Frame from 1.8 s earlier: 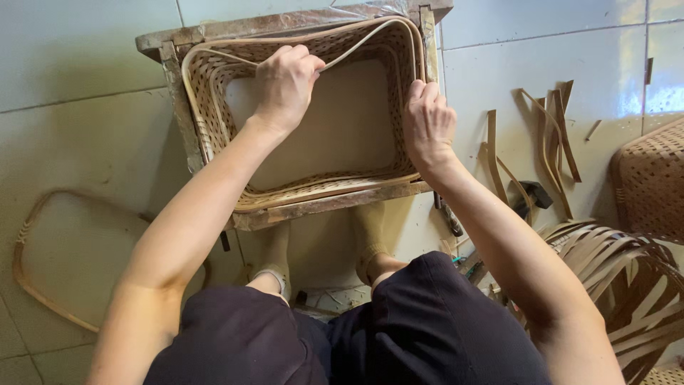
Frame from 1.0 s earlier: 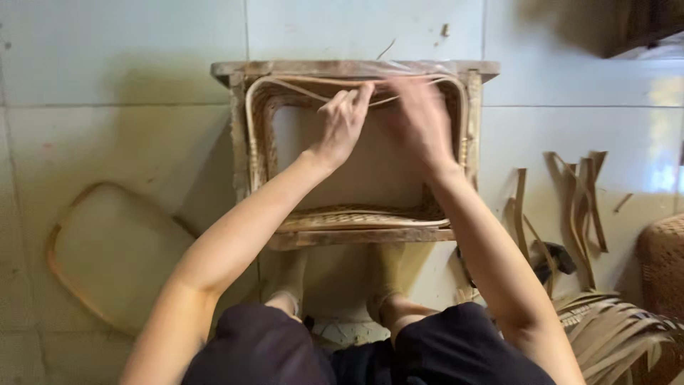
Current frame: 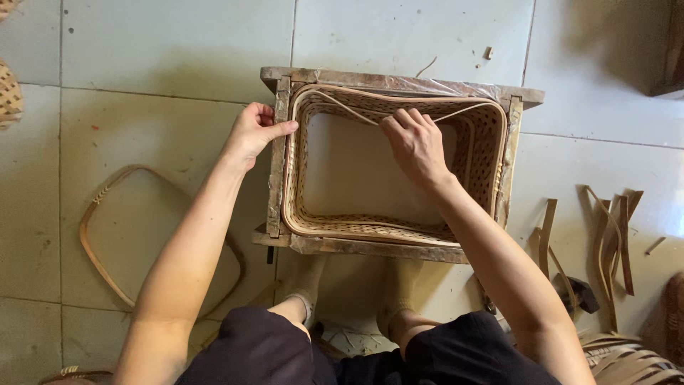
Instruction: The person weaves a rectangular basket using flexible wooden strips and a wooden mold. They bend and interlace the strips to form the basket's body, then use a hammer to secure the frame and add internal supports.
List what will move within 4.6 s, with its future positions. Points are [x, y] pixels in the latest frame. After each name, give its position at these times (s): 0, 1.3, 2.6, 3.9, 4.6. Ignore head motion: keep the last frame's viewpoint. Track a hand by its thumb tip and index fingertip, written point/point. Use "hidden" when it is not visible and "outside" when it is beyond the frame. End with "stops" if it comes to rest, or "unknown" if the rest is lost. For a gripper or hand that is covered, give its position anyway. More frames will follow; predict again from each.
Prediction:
left hand: [294, 126]/[277, 114] [424, 122]/[401, 79] [395, 261]/[397, 221] [282, 199]/[280, 198] [387, 255]/[395, 220]
right hand: [388, 128]/[387, 124] [355, 230]/[364, 223] [450, 225]/[449, 218] [363, 218]/[352, 210] [281, 147]/[292, 154]

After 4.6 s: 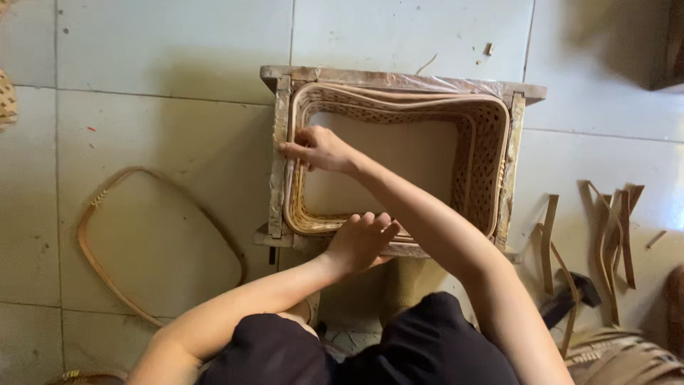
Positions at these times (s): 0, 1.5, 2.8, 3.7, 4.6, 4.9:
wooden-handled knife with black blade: [554, 310] [554, 310] [554, 310] [504, 308] [503, 307] [495, 313]
left hand: [389, 255]/[396, 220] [400, 249]/[403, 218] [384, 248]/[387, 233] [391, 246]/[388, 229] [391, 247]/[396, 239] [398, 248]/[395, 242]
right hand: [283, 147]/[293, 155] [288, 147]/[302, 154] [501, 289]/[505, 289] [441, 274]/[437, 239] [427, 271]/[427, 234] [426, 274]/[425, 241]

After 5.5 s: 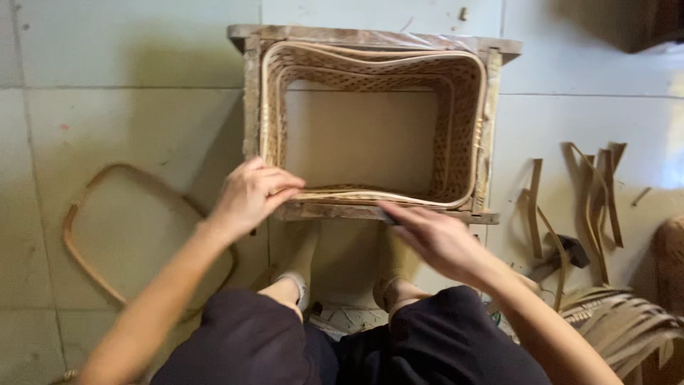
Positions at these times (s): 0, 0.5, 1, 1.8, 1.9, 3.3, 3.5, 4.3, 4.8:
wooden-handled knife with black blade: [454, 251] [352, 211] [348, 215] [350, 227] [350, 219] [368, 238] [494, 223] [493, 269] [493, 269]
left hand: [298, 193]/[300, 184] [282, 197]/[289, 190] [282, 198]/[284, 189] [282, 197]/[285, 189] [283, 196]/[286, 188] [283, 196]/[286, 188] [271, 195]/[276, 193] [264, 191]/[268, 187] [268, 186]/[275, 183]
right hand: [395, 230]/[378, 196] [324, 208]/[308, 189] [315, 212]/[302, 191] [306, 220]/[293, 188] [312, 217]/[299, 188] [331, 226]/[314, 189] [496, 183]/[491, 169] [362, 195]/[352, 187] [364, 199]/[352, 188]

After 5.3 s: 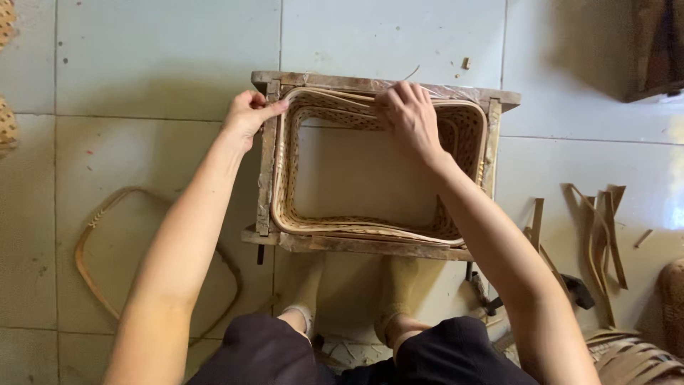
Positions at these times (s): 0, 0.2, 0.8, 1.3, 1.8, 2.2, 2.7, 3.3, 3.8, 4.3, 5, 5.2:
rectangular woven basket: [379, 167] [379, 167] [379, 167] [379, 167] [360, 147] [340, 142] [323, 168] [335, 174] [327, 167] stops
wooden mold frame: [379, 168] [379, 168] [379, 168] [379, 168] [358, 151] [341, 147] [322, 171] [335, 176] [327, 169] stops
pale bamboo rim hoop: [379, 166] [381, 165] [383, 162] [360, 173] [336, 130] [320, 130] [317, 163] [337, 171] [327, 166] stops
flat bamboo strip: [590, 252] [590, 252] [590, 252] [590, 252] [590, 252] [589, 269] [584, 258] [506, 213] [372, 136] [365, 129] [355, 152] [354, 151]
left hand: [285, 107]/[267, 103] [288, 106]/[267, 105] [291, 105]/[268, 104] [377, 269]/[385, 226] [322, 225]/[358, 203] [348, 253]/[365, 233] [357, 300]/[375, 253] [442, 274]/[461, 215] [411, 189]/[413, 183] [405, 186]/[406, 181] [381, 178]/[374, 163] [383, 182]/[379, 169]
right hand: [382, 112]/[383, 98] [375, 108]/[380, 101] [378, 109]/[381, 102] [499, 210]/[492, 198] [418, 283]/[443, 246] [588, 295]/[603, 285] [593, 300]/[599, 305] [550, 110]/[533, 111] [308, 23]/[321, 34] [303, 40]/[317, 34] [310, 107]/[310, 94] [311, 112]/[303, 98]

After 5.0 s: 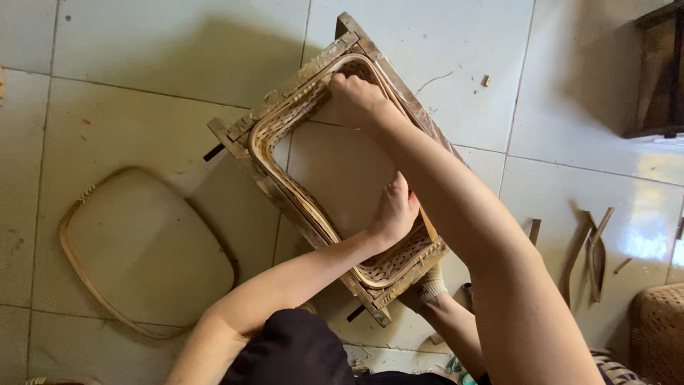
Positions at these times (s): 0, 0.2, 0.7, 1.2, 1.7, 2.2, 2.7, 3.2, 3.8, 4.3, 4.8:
rectangular woven basket: [347, 171] [347, 171] [347, 171] [347, 171] [347, 171] [347, 171] [347, 171] [347, 171] [347, 171] [347, 171] [364, 175]
wooden mold frame: [345, 171] [345, 171] [345, 171] [345, 171] [345, 171] [345, 171] [345, 171] [345, 171] [345, 171] [345, 171] [362, 178]
pale bamboo rim hoop: [347, 170] [347, 170] [347, 170] [347, 170] [347, 170] [347, 170] [347, 170] [347, 170] [347, 170] [347, 170] [364, 174]
flat bamboo strip: [390, 155] [387, 154] [391, 141] [392, 146] [392, 146] [392, 146] [392, 146] [392, 146] [392, 146] [392, 146] [405, 152]
flat bamboo strip: hidden hidden hidden [579, 269] [564, 298] [420, 154] [390, 169] [368, 172] [368, 176] [367, 166] [378, 175]
left hand: [416, 184]/[410, 169] [411, 189]/[408, 176] [423, 174]/[403, 184] [416, 270]/[411, 241] [417, 283]/[421, 241] [468, 256]/[465, 248] [433, 246]/[434, 237] [409, 226]/[409, 224] [406, 221]/[397, 228] [412, 219]/[378, 225] [299, 251]/[347, 227]
right hand: [341, 103]/[341, 89] [341, 109]/[334, 92] [422, 121]/[414, 84] [567, 292]/[564, 290] [560, 286]/[566, 278] [445, 116]/[448, 107] [379, 102]/[388, 103] [334, 122]/[337, 110] [326, 134]/[329, 126] [412, 194]/[391, 159] [438, 285]/[429, 278]

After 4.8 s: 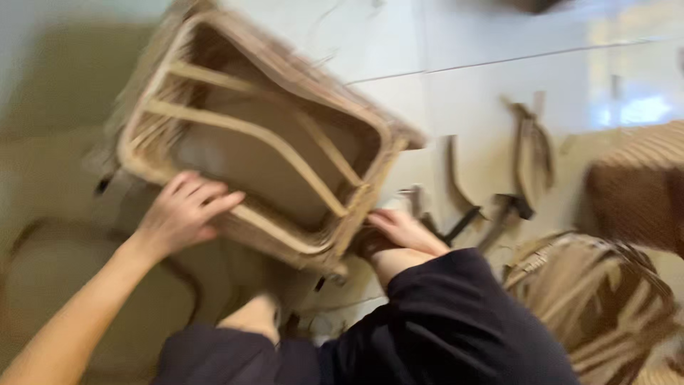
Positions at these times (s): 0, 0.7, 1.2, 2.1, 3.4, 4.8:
rectangular woven basket: [256, 139] [280, 108] [274, 110] stops
wooden mold frame: [256, 142] [279, 112] stops
pale bamboo rim hoop: [255, 138] [280, 107] [273, 108] stops
claw hammer: [497, 230] [497, 230] [511, 251] [483, 176] [406, 36] [472, 145]
flat bamboo strip: [280, 101] [287, 68] [273, 68] stops
flat bamboo strip: [262, 135] [292, 106] [280, 107] stops
left hand: [212, 234]/[240, 196] [299, 209]/[303, 173] [312, 205]/[300, 173] [318, 135]/[307, 84] [310, 46]/[273, 19] [333, 216]/[332, 176]
right hand: [371, 217]/[368, 213] [482, 191]/[491, 183] [501, 223]/[512, 222] [433, 159]/[390, 132] [407, 63]/[402, 12] [449, 149]/[461, 140]

